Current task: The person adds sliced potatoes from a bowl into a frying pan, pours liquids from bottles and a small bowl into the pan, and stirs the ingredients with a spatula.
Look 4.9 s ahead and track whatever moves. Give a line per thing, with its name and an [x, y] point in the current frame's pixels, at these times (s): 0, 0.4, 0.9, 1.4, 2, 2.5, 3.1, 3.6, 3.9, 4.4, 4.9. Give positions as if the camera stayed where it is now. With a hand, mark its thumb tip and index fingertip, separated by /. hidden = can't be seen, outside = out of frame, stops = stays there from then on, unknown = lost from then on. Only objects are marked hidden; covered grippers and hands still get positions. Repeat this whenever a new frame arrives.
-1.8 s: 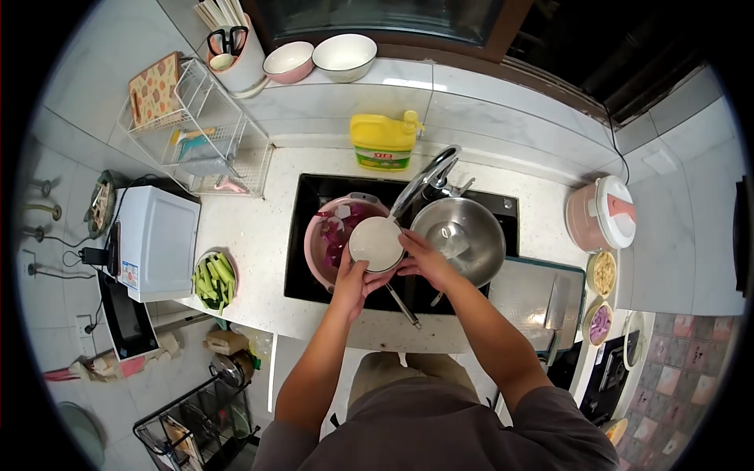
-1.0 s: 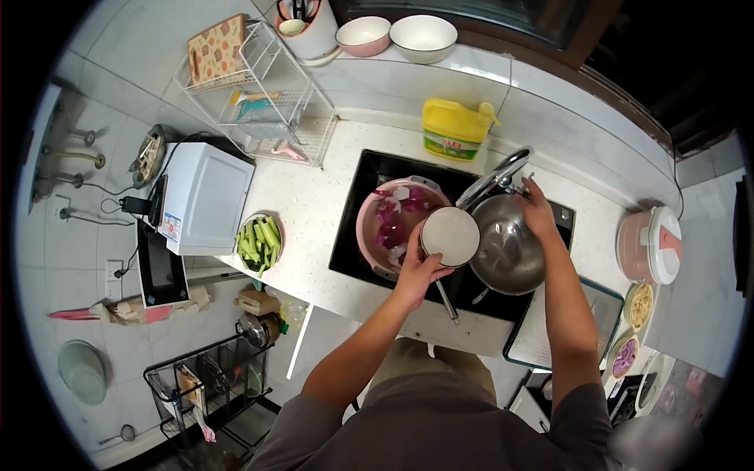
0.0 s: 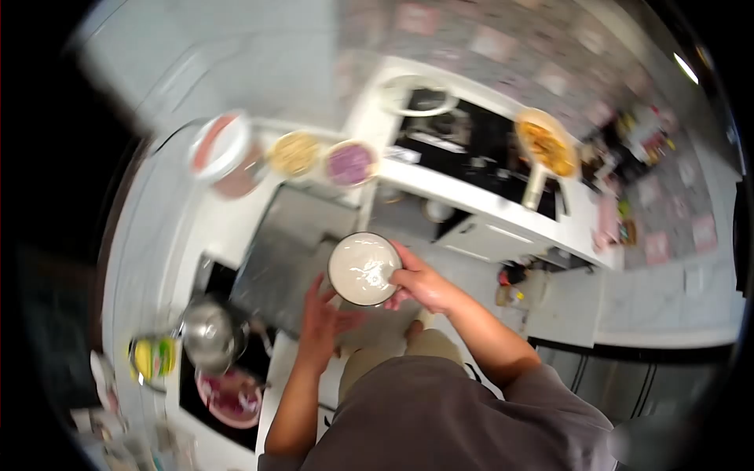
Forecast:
small white bowl with dark rim: [364, 268] [565, 177] [574, 151] [586, 123] [586, 222] [589, 214] stops
slotted spatula with black handle: hidden [558, 168] [558, 168] [558, 168] [558, 168] [558, 168] [572, 153] [558, 148] [588, 148] [588, 156] [572, 149]
left hand: [329, 300]/[320, 276] [488, 217]/[488, 218] [504, 164]/[506, 166] [507, 161]/[507, 165] [512, 187]/[508, 189] [524, 192]/[521, 199] [534, 190]/[531, 197] stops
right hand: [393, 279]/[383, 241] [573, 192]/[569, 176] [583, 159]/[586, 146] [596, 142]/[590, 118] [583, 236]/[581, 235] [579, 221]/[571, 225] [579, 171]/[579, 166] [577, 170]/[575, 165] [609, 169]/[606, 161] [608, 170]/[604, 166] [595, 167]/[590, 160]

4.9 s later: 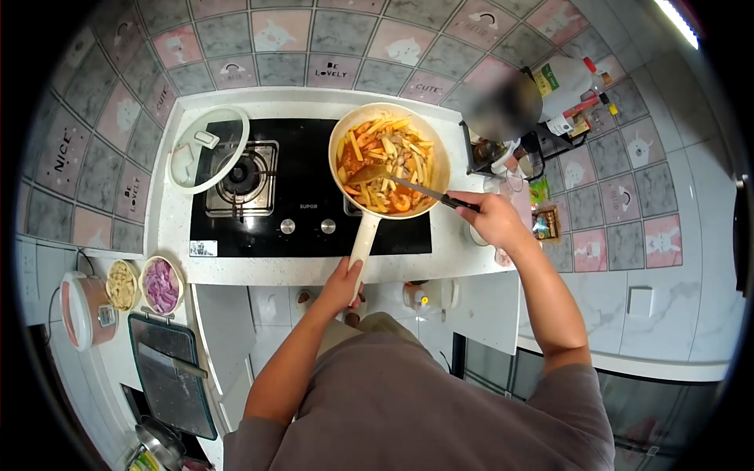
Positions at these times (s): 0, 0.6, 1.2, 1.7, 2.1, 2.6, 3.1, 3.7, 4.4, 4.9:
slotted spatula with black handle: [413, 186] [455, 189] [483, 173] [473, 168] [462, 164] [449, 138] [435, 141] [407, 164] [428, 187] [439, 188]
right hand: [462, 210]/[454, 194] [504, 200]/[493, 186] [533, 188]/[526, 174] [516, 182]/[514, 171] [493, 176]/[505, 176] [480, 165]/[484, 161] [476, 184]/[471, 161] [463, 193]/[452, 173] [479, 191]/[472, 185] [495, 193]/[490, 185]

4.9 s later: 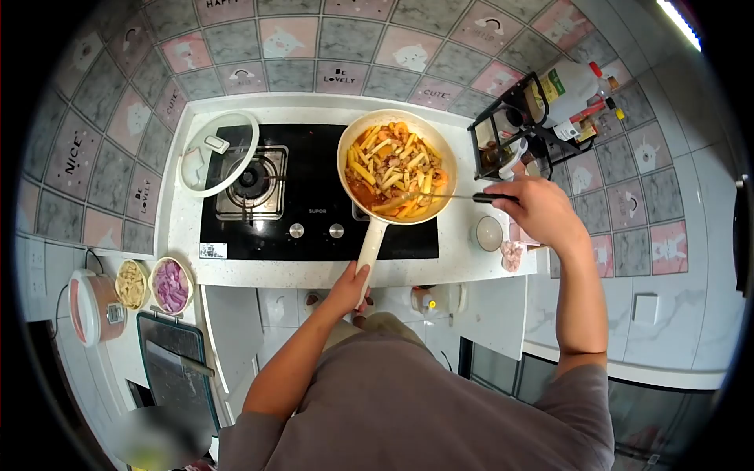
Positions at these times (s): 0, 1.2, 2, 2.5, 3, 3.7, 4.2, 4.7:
slotted spatula with black handle: [444, 195] [476, 186] [479, 164] [447, 128] [413, 168] [440, 178] [439, 182] [466, 202]
right hand: [499, 201]/[494, 193] [518, 202]/[513, 191] [530, 175]/[518, 159] [495, 143]/[481, 127] [461, 185]/[456, 170] [499, 190]/[490, 176] [493, 191]/[486, 178] [503, 191]/[499, 182]

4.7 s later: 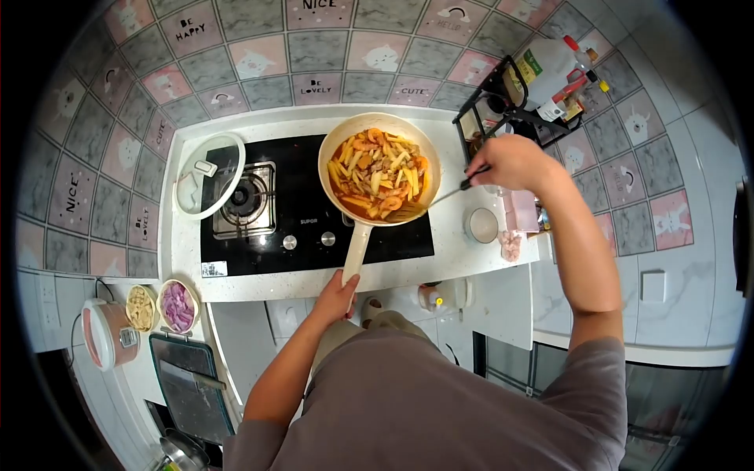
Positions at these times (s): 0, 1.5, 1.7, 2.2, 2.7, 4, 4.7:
slotted spatula with black handle: [443, 198] [434, 183] [423, 180] [396, 175] [399, 175] [390, 228] [391, 215]
left hand: [357, 276]/[356, 281] [357, 276]/[356, 279] [357, 278]/[354, 275] [348, 283]/[343, 277] [342, 288]/[337, 282] [336, 273]/[332, 266] [342, 268]/[341, 266]
right hand: [480, 182]/[475, 173] [468, 212]/[467, 203] [450, 205]/[450, 197] [428, 205]/[427, 193] [427, 204]/[427, 192] [401, 270]/[387, 281] [472, 249]/[467, 232]

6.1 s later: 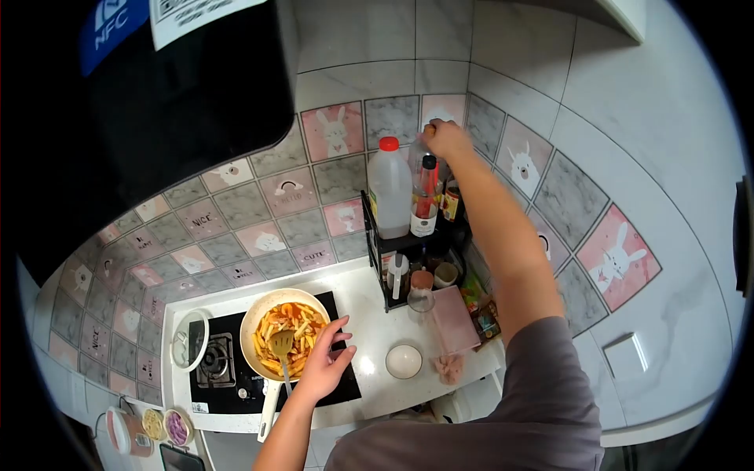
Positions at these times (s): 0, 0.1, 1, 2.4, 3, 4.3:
large soy sauce bottle with red handle: [423, 167] [422, 165] [424, 178] [341, 381] [349, 370] [340, 334]
left hand: [355, 351]/[348, 322] [358, 342]/[352, 312] [371, 303]/[338, 241] [266, 374]/[267, 372] [232, 363]/[232, 362] [241, 409]/[248, 407]
right hand: [418, 136]/[433, 125] [416, 133]/[430, 123] [438, 108]/[447, 89] [317, 385]/[326, 381] [309, 373]/[322, 365] [298, 336]/[308, 326]

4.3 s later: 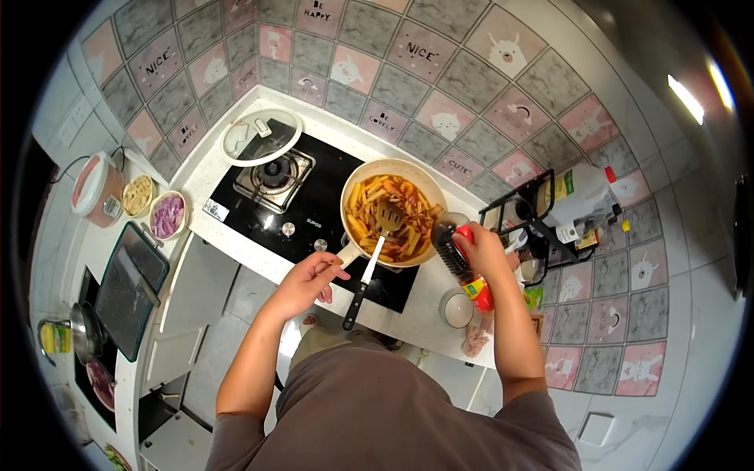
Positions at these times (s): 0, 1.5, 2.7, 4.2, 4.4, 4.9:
large soy sauce bottle with red handle: [459, 257] [460, 261] [570, 307] [640, 202] [620, 197] [610, 208]
left hand: [335, 266]/[340, 267] [360, 272]/[361, 270] [580, 289]/[594, 270] [568, 271]/[578, 257] [562, 271]/[570, 257] [554, 272]/[562, 259]
right hand: [455, 237]/[465, 234] [455, 241]/[465, 238] [562, 312]/[558, 309] [643, 207]/[640, 208] [622, 201]/[620, 199] [614, 202]/[604, 218]

